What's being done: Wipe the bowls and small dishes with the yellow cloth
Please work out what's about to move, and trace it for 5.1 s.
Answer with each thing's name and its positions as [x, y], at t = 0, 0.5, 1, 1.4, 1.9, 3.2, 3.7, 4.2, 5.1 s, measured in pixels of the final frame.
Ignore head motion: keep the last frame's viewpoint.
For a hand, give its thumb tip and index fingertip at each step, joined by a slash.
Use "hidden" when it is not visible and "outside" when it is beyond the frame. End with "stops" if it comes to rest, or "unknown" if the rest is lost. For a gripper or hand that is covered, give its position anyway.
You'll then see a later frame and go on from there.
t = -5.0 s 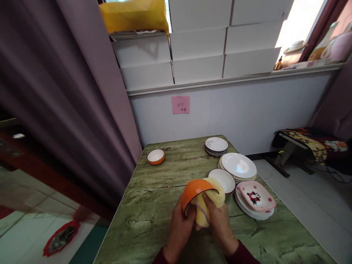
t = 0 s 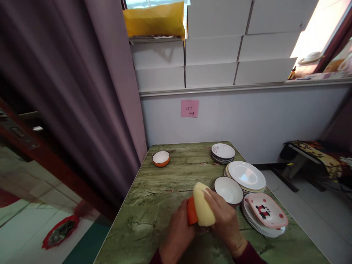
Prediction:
orange bowl with white interior: [193, 210] [196, 197] [194, 206] [195, 198] [200, 199] [189, 207] [199, 211] [200, 205] [193, 197]
yellow cloth: [203, 205] [209, 200] [205, 201] [210, 199] [214, 202] [203, 206] [212, 198] [214, 204] [203, 210]
left hand: [195, 223]/[195, 200] [196, 205]/[195, 196] [196, 218]/[192, 193] [192, 204]/[190, 194] [198, 209]/[187, 189] [197, 210]/[188, 194] [203, 221]/[190, 193] [198, 216]/[187, 192] [187, 200]/[176, 187]
right hand: [209, 207]/[205, 193] [205, 195]/[206, 191] [211, 203]/[206, 190] [205, 199]/[207, 191] [208, 197]/[208, 193] [209, 214]/[203, 191] [202, 207]/[202, 197] [208, 203]/[207, 197] [202, 202]/[199, 198]

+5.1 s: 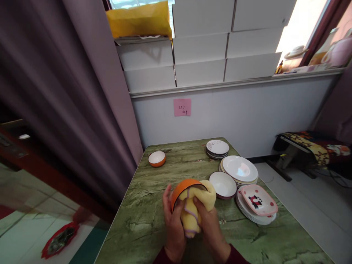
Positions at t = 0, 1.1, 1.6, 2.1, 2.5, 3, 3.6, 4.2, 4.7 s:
orange bowl with white interior: [186, 194] [187, 196] [189, 203] [183, 199] [185, 200] [178, 206] [185, 201] [183, 201] [179, 196]
yellow cloth: [197, 205] [198, 207] [202, 198] [197, 194] [196, 206] [190, 202] [198, 205] [199, 193] [190, 213]
left hand: [180, 197]/[170, 186] [181, 198]/[167, 186] [194, 212]/[185, 184] [178, 198]/[169, 184] [182, 202]/[175, 191] [188, 212]/[171, 182] [183, 207]/[175, 188] [184, 204]/[170, 180] [173, 198]/[170, 190]
right hand: [195, 197]/[194, 194] [196, 198]/[193, 197] [205, 202]/[202, 187] [194, 195]/[196, 186] [194, 199]/[194, 195] [196, 203]/[191, 187] [194, 198]/[194, 194] [195, 195]/[197, 186] [193, 201]/[193, 197]

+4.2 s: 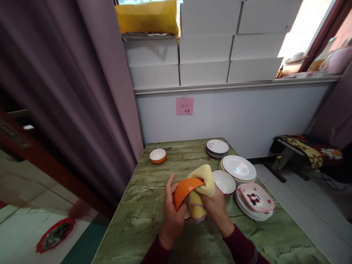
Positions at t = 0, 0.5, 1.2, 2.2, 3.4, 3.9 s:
yellow cloth: [201, 188] [192, 207] [194, 198] [193, 193] [194, 196] [218, 202]
left hand: [187, 198]/[174, 175] [176, 192]/[172, 185] [187, 191]/[187, 188] [185, 188]/[186, 184] [185, 189]/[186, 186] [185, 198]/[170, 181]
right hand: [197, 190]/[199, 182] [195, 195]/[194, 193] [193, 208]/[184, 199] [194, 206]/[190, 191] [195, 212]/[188, 201] [221, 199]/[215, 190]

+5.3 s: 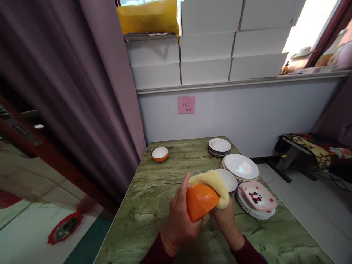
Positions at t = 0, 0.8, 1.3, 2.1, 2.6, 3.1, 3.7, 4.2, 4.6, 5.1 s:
orange bowl with white interior: [201, 202] [196, 197] [197, 204] [188, 210] [195, 219] [197, 212] [195, 224] [192, 212] [192, 226] [188, 213]
yellow cloth: [215, 186] [213, 189] [211, 209] [206, 219] [214, 222] [214, 225] [214, 224] [208, 223] [208, 225] [206, 225]
left hand: [200, 212]/[189, 174] [186, 205]/[186, 185] [193, 211]/[189, 204] [184, 221]/[184, 212] [189, 231]/[190, 211] [190, 222]/[191, 213] [188, 238]/[194, 215] [186, 220]/[187, 211] [187, 238]/[189, 214] [185, 225]/[187, 215]
right hand: [205, 196]/[206, 186] [208, 195]/[210, 184] [206, 206]/[207, 197] [200, 217]/[202, 205] [211, 226]/[217, 209] [207, 220]/[208, 207] [214, 227]/[216, 212] [202, 219]/[202, 209] [207, 227]/[208, 212] [199, 222]/[203, 211]

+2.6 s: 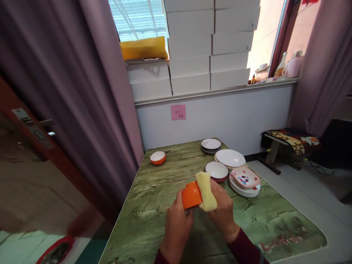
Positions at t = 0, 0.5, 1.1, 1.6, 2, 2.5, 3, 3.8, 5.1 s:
orange bowl with white interior: [192, 196] [193, 188] [192, 198] [189, 191] [190, 204] [186, 193] [194, 199] [193, 196] [186, 194]
yellow cloth: [206, 191] [207, 196] [206, 192] [203, 197] [202, 197] [201, 199] [209, 192] [209, 197] [195, 187]
left hand: [188, 205]/[187, 191] [188, 194]/[188, 192] [187, 210]/[191, 192] [184, 195]/[185, 193] [187, 213]/[187, 194] [184, 201]/[186, 197] [192, 209]/[182, 189] [193, 204]/[189, 196] [187, 197]/[185, 181]
right hand: [204, 196]/[207, 181] [201, 190]/[202, 185] [207, 196]/[207, 182] [197, 192]/[197, 189] [202, 200]/[202, 187] [195, 195]/[198, 190] [205, 199]/[207, 187] [204, 194]/[205, 191] [199, 190]/[194, 177]

